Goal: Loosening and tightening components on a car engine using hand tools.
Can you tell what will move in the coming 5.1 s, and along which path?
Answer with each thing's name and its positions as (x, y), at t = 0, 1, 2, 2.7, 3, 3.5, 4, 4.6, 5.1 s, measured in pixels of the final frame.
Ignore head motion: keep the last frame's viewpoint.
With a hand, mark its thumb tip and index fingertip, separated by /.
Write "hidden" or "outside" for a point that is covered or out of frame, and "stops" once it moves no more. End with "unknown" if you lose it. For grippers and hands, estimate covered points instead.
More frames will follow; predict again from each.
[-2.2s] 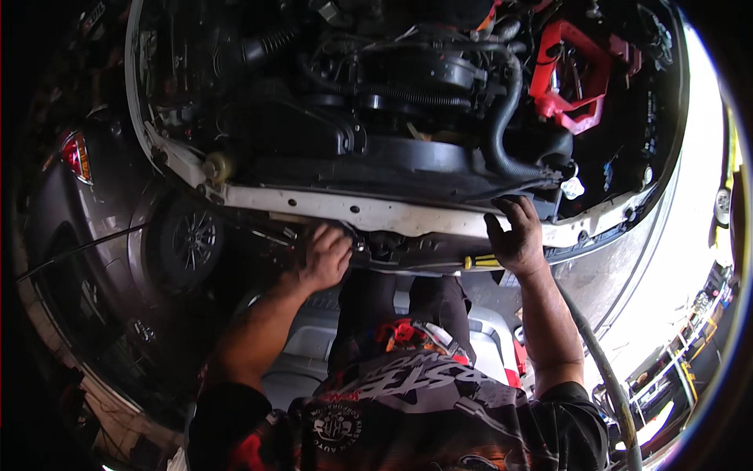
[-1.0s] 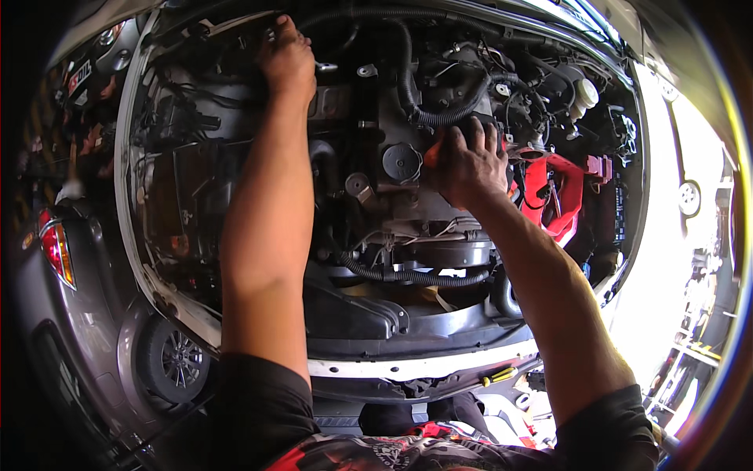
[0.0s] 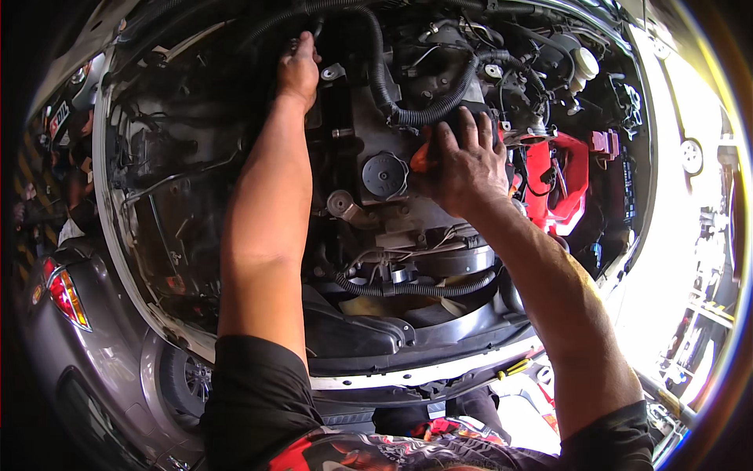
silver wrench with socket end: (293, 47) (305, 26) (274, 54) (277, 70) (295, 73) (272, 50) (228, 63) (277, 172) (307, 158)
left hand: (307, 28)/(316, 43) (318, 22)/(318, 23) (297, 50)/(289, 56) (305, 65)/(301, 64) (317, 70)/(313, 70) (303, 57)/(289, 63) (231, 39)/(242, 41) (281, 200)/(274, 144) (284, 159)/(282, 163)

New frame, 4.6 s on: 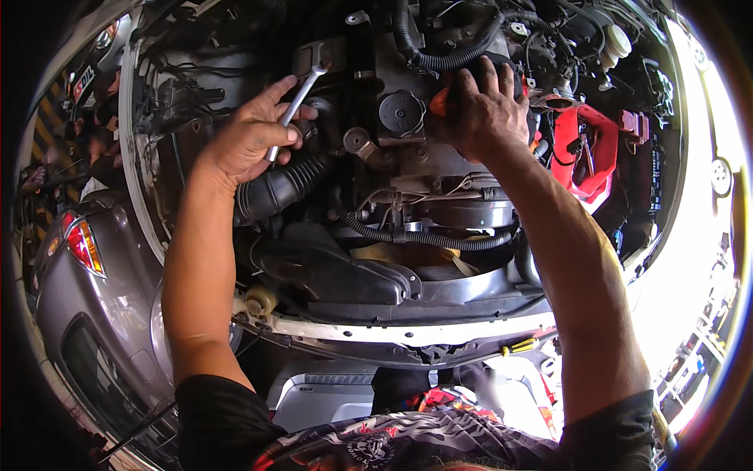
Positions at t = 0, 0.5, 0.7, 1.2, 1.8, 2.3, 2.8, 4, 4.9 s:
silver wrench with socket end: (295, 106) (327, 97) (333, 95) hidden hidden hidden hidden (317, 27) (316, 102)
left hand: (296, 129)/(296, 82) (304, 96)/(303, 101) (315, 94)/(309, 105) (344, 101)/(345, 80) (342, 79)/(341, 40) (349, 46)/(334, 33) (343, 34)/(322, 29) (318, 22)/(316, 30) (319, 94)/(325, 97)

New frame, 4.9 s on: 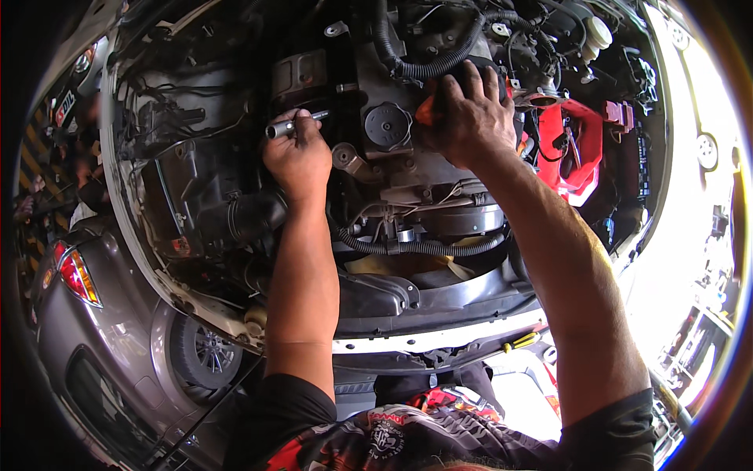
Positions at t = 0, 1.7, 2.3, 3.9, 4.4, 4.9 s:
silver wrench with socket end: (300, 121) (373, 376) (346, 374) hidden hidden hidden
left hand: (302, 111)/(308, 113) (370, 367)/(366, 364) (351, 284)/(347, 282) (308, 107)/(309, 92) (275, 100)/(282, 67) (306, 98)/(307, 88)
right hand: (430, 125)/(444, 77) (423, 115)/(440, 72) (423, 125)/(440, 70) (426, 120)/(445, 75) (405, 109)/(429, 66) (425, 111)/(450, 67)

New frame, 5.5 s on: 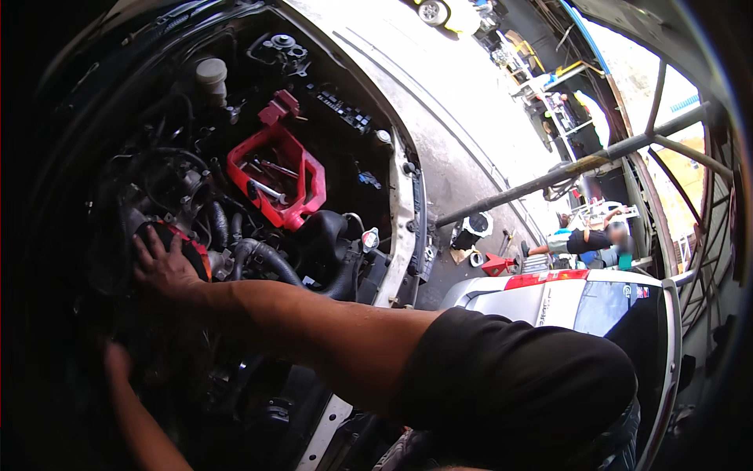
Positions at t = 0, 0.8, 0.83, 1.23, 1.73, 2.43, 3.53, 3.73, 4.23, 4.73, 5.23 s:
left hand: (117, 331)/(112, 324) (120, 325)/(117, 306) (120, 328)/(117, 308) (132, 351)/(124, 331) (142, 337)/(136, 327) (103, 282)/(101, 273) (104, 273)/(102, 263) (102, 279)/(100, 272) (106, 272)/(102, 267) (102, 269)/(100, 265) (102, 270)/(97, 261)
right hand: (150, 278)/(138, 243) (153, 291)/(144, 245) (153, 290)/(147, 244) (162, 274)/(148, 248) (168, 292)/(150, 236) (180, 289)/(158, 234) (183, 291)/(154, 239) stops

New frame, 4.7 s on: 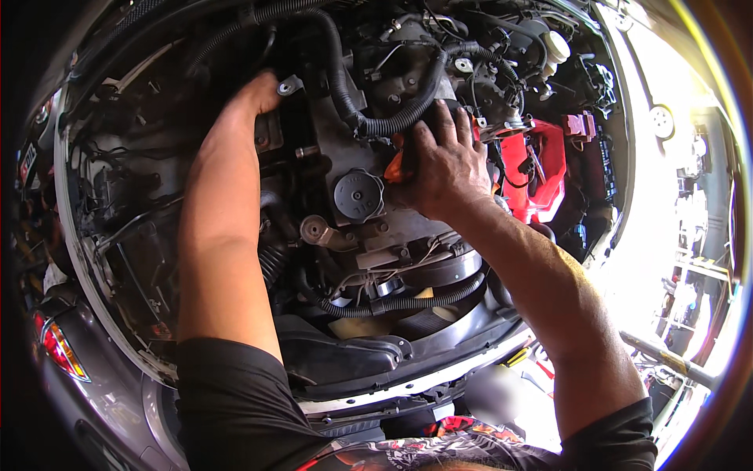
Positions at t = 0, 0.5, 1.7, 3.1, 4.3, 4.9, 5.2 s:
left hand: (280, 92)/(278, 86) (279, 92)/(277, 80) (284, 95)/(282, 85) (282, 96)/(280, 89) (274, 90)/(271, 83) (300, 89)/(293, 81) (280, 94)/(277, 85)

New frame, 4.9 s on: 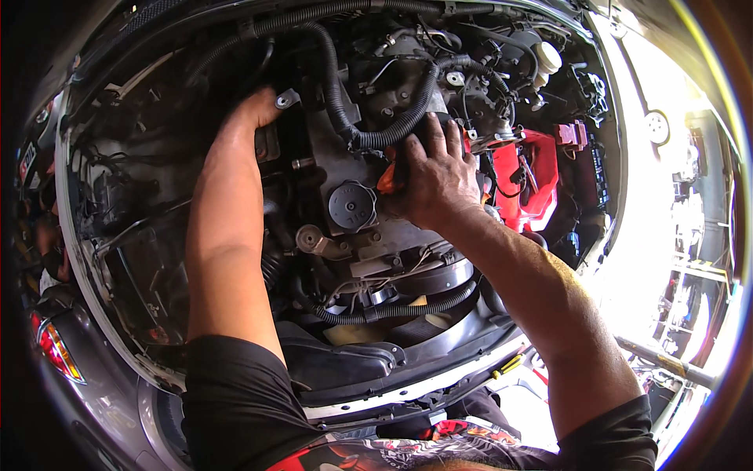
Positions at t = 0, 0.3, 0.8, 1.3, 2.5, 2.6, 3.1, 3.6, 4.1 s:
left hand: (289, 101)/(282, 93) (269, 106)/(266, 97) stops

